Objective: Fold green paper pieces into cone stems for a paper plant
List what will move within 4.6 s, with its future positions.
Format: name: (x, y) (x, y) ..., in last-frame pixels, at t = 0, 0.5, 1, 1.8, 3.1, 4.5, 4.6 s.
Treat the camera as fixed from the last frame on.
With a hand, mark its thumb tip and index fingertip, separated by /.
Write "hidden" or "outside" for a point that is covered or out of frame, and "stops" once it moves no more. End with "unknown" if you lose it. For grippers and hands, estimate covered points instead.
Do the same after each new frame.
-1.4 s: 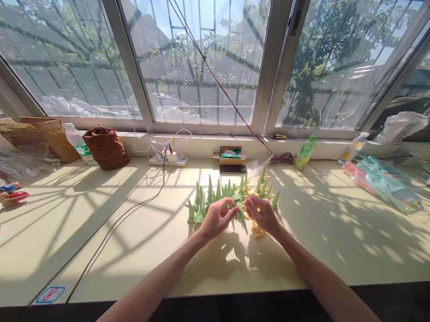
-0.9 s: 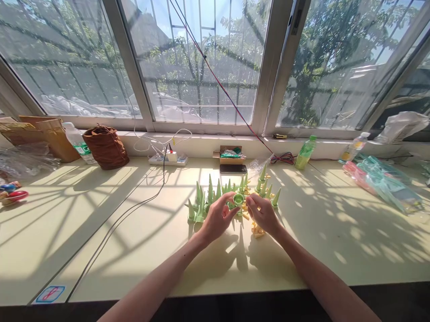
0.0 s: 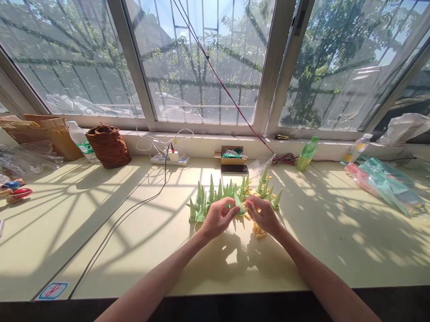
green paper cone: (239, 204) (240, 202) (242, 203) (241, 211) (240, 205) (241, 213) (239, 202)

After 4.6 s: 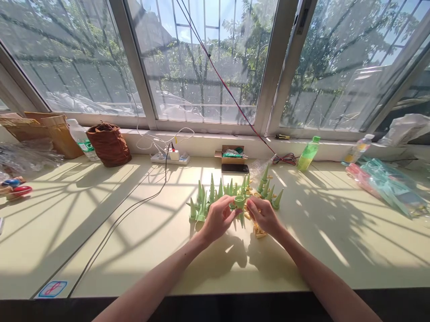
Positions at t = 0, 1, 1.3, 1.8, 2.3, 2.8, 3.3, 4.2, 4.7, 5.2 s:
green paper cone: (240, 201) (239, 202) (240, 201) (241, 206) (241, 211) (242, 203) (240, 205) (240, 210) (241, 208) (239, 210)
left hand: (243, 209)/(240, 206) (240, 206)/(239, 213) (243, 212)/(245, 205) (236, 201)/(235, 214) (243, 209)/(239, 210) (243, 210)/(240, 204) (239, 205)/(235, 221) (237, 204)/(238, 210) (238, 204)/(235, 220) (236, 201)/(235, 208)
right hand: (247, 201)/(252, 215) (246, 205)/(246, 211) (247, 201)/(252, 215) (247, 201)/(249, 210) (247, 202)/(252, 216) (250, 199)/(253, 214) (247, 204)/(248, 213) (250, 199)/(254, 211) (245, 203)/(247, 206) (244, 205)/(245, 205)

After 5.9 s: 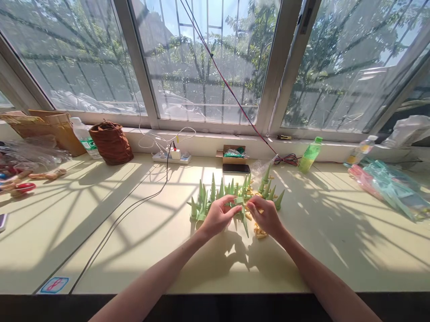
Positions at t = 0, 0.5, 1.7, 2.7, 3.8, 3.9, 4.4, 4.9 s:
green paper cone: (243, 216) (241, 205) (242, 206) (240, 204) (241, 198) (241, 198) (241, 201) (243, 201)
left hand: (243, 207)/(240, 201) (245, 211)/(242, 200) (245, 216)/(246, 214) (243, 215)/(246, 195) (240, 213)/(241, 201) (240, 213)/(242, 200) (240, 215)/(241, 202) (243, 215)/(241, 205)
right hand: (247, 204)/(251, 211) (250, 200)/(258, 213) (248, 202)/(260, 214) (242, 207)/(248, 215) (241, 209)/(244, 215) (241, 209)/(245, 214) (241, 211)/(247, 219) (241, 206)/(248, 219)

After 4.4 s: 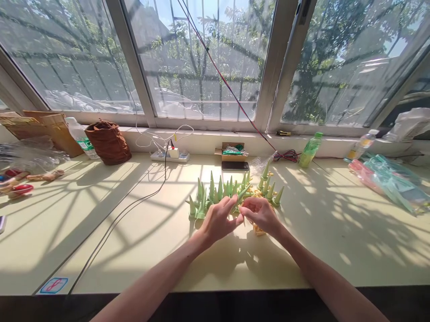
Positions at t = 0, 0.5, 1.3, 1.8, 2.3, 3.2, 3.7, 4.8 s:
left hand: (238, 212)/(240, 200) (242, 212)/(240, 202) (242, 212)/(242, 199) (240, 214)/(243, 206) (245, 212)/(243, 202) (242, 204)/(245, 205) (244, 205)/(247, 203) (245, 210)/(250, 204)
right hand: (240, 208)/(246, 217) (240, 203)/(247, 217) (240, 204)/(247, 213) (240, 209)/(247, 215) (241, 204)/(250, 215) (244, 196)/(244, 210) (246, 199)/(246, 196) (246, 200)/(249, 202)

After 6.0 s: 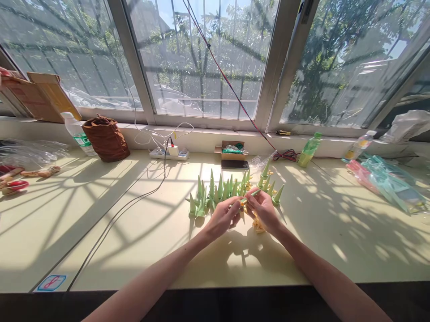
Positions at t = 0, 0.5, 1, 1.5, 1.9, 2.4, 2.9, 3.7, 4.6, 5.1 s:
green paper cone: (247, 199) (243, 205) (243, 205) (240, 195) (233, 193) (232, 195) hidden hidden hidden hidden
small green paper piece: hidden hidden hidden hidden hidden hidden hidden (234, 204) (229, 193) (228, 193)
small yellow paper piece: hidden hidden hidden hidden hidden hidden hidden hidden (258, 187) (243, 194)
left hand: (241, 201)/(249, 205) (236, 196)/(241, 206) (243, 202)/(244, 209) (243, 203)/(243, 202) (236, 200)/(234, 201) (234, 203)/(233, 202) (236, 204)/(235, 203) (238, 208)/(238, 209) (236, 198)/(235, 197) (234, 197)/(233, 196)
right hand: (247, 194)/(249, 198) (248, 194)/(251, 200) (245, 198)/(250, 202) (249, 193)/(250, 196) (251, 199)/(250, 200) (257, 200)/(251, 200) (247, 199)/(243, 199) (246, 199)/(244, 202) (257, 186)/(257, 189) (245, 197)/(242, 196)

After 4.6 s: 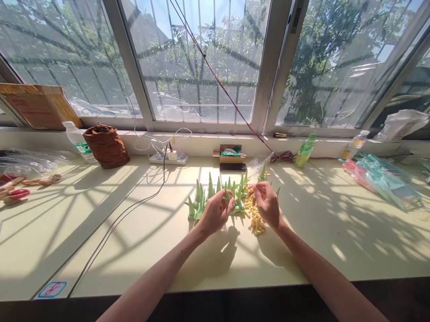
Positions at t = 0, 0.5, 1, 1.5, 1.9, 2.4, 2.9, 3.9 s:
small yellow paper piece: (255, 189) (241, 196) (238, 197) (238, 198) (239, 196) (238, 198) (237, 200) (237, 202)
right hand: (254, 188)/(254, 190) (243, 199)/(240, 198) (242, 200)/(237, 199) (243, 197)/(238, 199) (244, 198)/(239, 198) (240, 202)/(238, 201) (238, 204)/(237, 202) (238, 203)/(238, 206)

